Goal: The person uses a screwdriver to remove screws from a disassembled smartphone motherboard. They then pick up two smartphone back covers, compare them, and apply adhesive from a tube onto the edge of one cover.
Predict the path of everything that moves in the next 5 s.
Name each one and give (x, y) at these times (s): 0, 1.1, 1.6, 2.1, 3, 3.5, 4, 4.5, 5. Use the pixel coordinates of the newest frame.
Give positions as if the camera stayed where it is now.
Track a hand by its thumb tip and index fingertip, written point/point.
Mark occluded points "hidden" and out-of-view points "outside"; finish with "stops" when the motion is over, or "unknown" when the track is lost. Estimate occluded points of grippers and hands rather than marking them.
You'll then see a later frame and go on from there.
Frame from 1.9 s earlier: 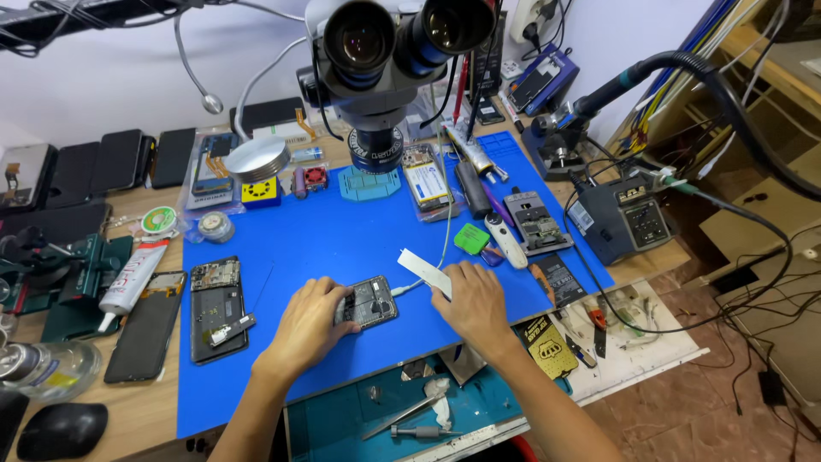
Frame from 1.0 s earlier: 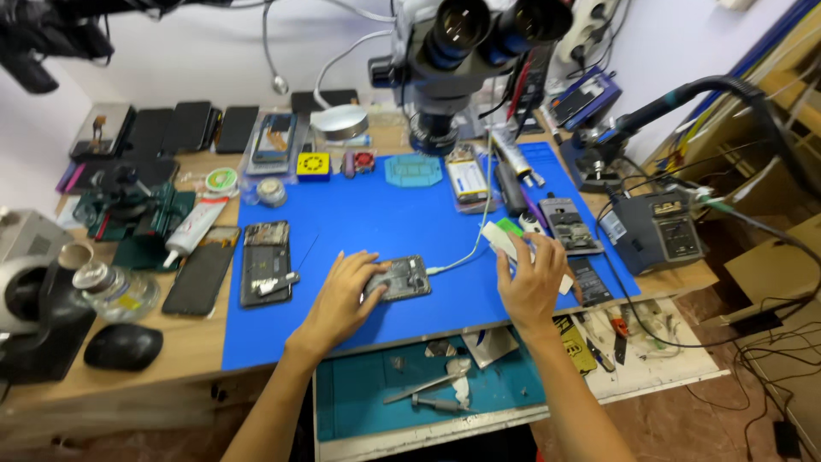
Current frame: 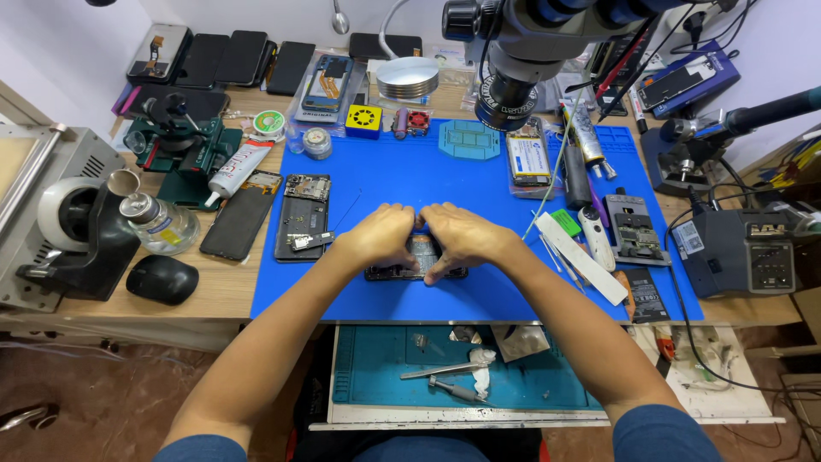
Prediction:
opened smartphone with exposed battery and board: (416, 255) (413, 259) (442, 206) (453, 180) (428, 237) (424, 242) (423, 247) stops
left hand: (418, 270)/(409, 225) (416, 243)/(407, 240) (353, 125)/(413, 166) (393, 149)/(416, 155) (423, 257)/(409, 240) (411, 268)/(407, 249) (410, 300)/(412, 280) (287, 212)/(289, 208) (299, 224)/(298, 228)
right hand: (426, 287)/(423, 229) (426, 295)/(426, 243) (456, 225)/(443, 202) (481, 183)/(455, 189) (437, 266)/(431, 231) (435, 264)/(429, 237) (435, 273)/(425, 240) (442, 281)/(436, 255) (445, 406)/(454, 391)

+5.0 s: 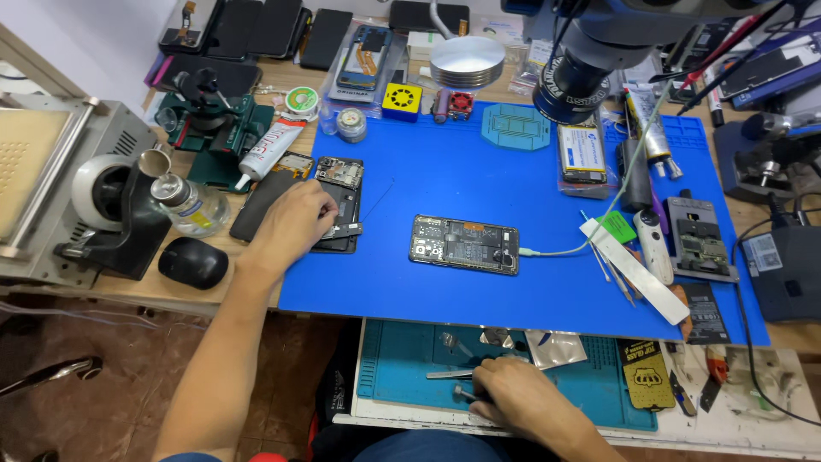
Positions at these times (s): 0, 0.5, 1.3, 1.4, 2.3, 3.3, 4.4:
gray precision screwdriver: (477, 399) (507, 319) (534, 283) (530, 285) (561, 262) (536, 222) (529, 225)
left hand: (332, 212)/(331, 216) (428, 257)/(416, 242) (470, 288)/(469, 282) (473, 289)/(472, 284) (497, 304)/(494, 277) (486, 333)/(479, 331) (340, 215)/(338, 213)
right hand: (473, 410)/(483, 394) (502, 321)/(494, 314) (521, 296)/(575, 274) (518, 297)/(572, 279) (560, 269)/(605, 249) (524, 236)/(546, 208) (522, 232)/(534, 209)

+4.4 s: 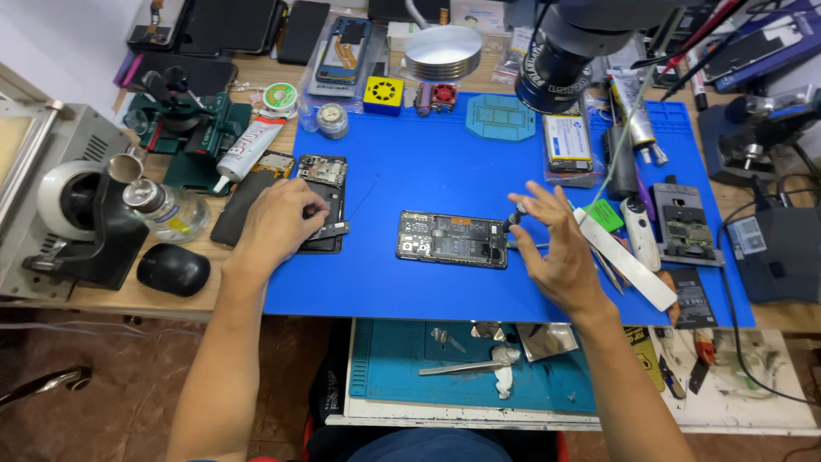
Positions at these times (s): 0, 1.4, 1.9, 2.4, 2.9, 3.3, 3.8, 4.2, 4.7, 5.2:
gray precision screwdriver: (513, 219) (507, 260) (527, 257) (527, 258) (524, 232) (523, 232) (515, 238) (520, 236) (542, 232) (531, 255)
left hand: (323, 215)/(321, 213) (457, 246)/(454, 242) (470, 254)/(462, 250) (479, 268)/(470, 261) (428, 238)/(429, 228) (323, 199)/(327, 193) (302, 209)/(304, 206) (317, 212)/(312, 214) (340, 206)/(337, 205) (477, 273)/(461, 259)
right hand: (507, 226)/(517, 203) (505, 271)/(562, 268) (529, 265)/(585, 253) (517, 273)/(576, 240) (526, 245)/(542, 207) (524, 245)/(540, 208) (518, 245)/(524, 219) (520, 245)/(530, 222) (532, 242)/(561, 211) (532, 267)/(579, 231)

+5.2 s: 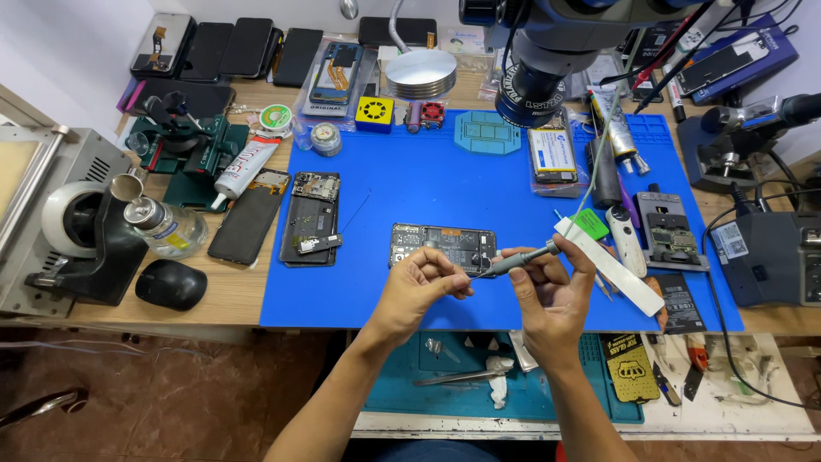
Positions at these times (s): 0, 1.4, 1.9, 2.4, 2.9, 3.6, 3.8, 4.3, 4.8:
gray precision screwdriver: (517, 261) (513, 212) (500, 210) (496, 212) (491, 213) (490, 212) (493, 214) (506, 219) (507, 224)
left hand: (466, 280)/(452, 267) (461, 274)/(458, 256) (468, 285)/(469, 262) (466, 285)/(467, 262) (464, 283)/(465, 262) (301, 219)/(300, 218) (307, 216)/(306, 216) (308, 216)/(302, 216) (391, 229)/(381, 215)
right hand: (519, 272)/(562, 236) (513, 225)/(540, 190) (503, 222)/(516, 185) (498, 218)/(499, 194) (490, 221)/(496, 193) (493, 224)/(498, 192) (496, 227)/(504, 195) (509, 230)/(525, 198) (510, 235)/(552, 200)

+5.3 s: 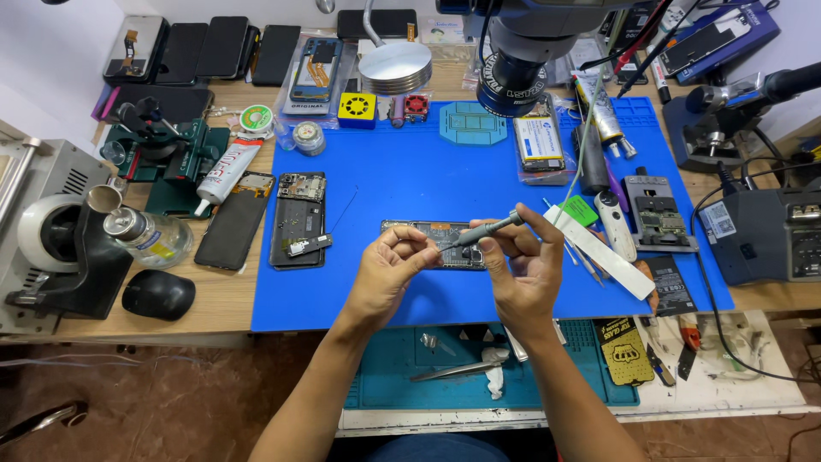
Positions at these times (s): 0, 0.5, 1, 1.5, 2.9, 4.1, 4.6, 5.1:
gray precision screwdriver: (481, 231) (495, 228) (491, 237) (483, 245) (519, 230) (492, 229) (489, 221) (484, 224)
left hand: (434, 252)/(424, 238) (452, 258)/(458, 229) (447, 270)/(464, 257) (447, 271)/(464, 258) (321, 203)/(314, 201) (469, 267)/(463, 235) (456, 274)/(465, 268) (453, 275)/(464, 269)
right hand: (488, 244)/(524, 207) (497, 245)/(522, 205) (489, 256)/(500, 217) (485, 259)/(483, 236) (522, 240)/(556, 206) (490, 245)/(523, 205) (490, 238)/(503, 200) (484, 238)/(483, 215)

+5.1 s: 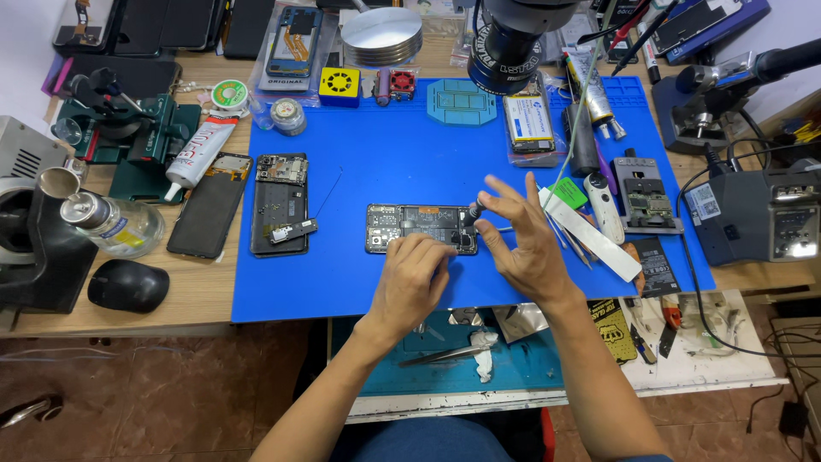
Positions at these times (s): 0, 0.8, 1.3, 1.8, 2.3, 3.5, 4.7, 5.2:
gray precision screwdriver: (476, 208) (474, 209) (478, 189) (481, 171) stops
left hand: (443, 260)/(455, 254) (444, 263)/(454, 256) (399, 253)/(406, 244) (389, 268)/(440, 246) (431, 290)/(445, 279) (284, 217)/(246, 195) (289, 201)/(245, 180) (285, 205)/(244, 178)
right hand: (475, 222)/(475, 198) (476, 222)/(484, 201) (479, 180)/(450, 163) (412, 298)/(409, 232) (433, 260)/(424, 239) (328, 199)/(325, 188) (313, 195)/(308, 189) (312, 198)/(307, 187)

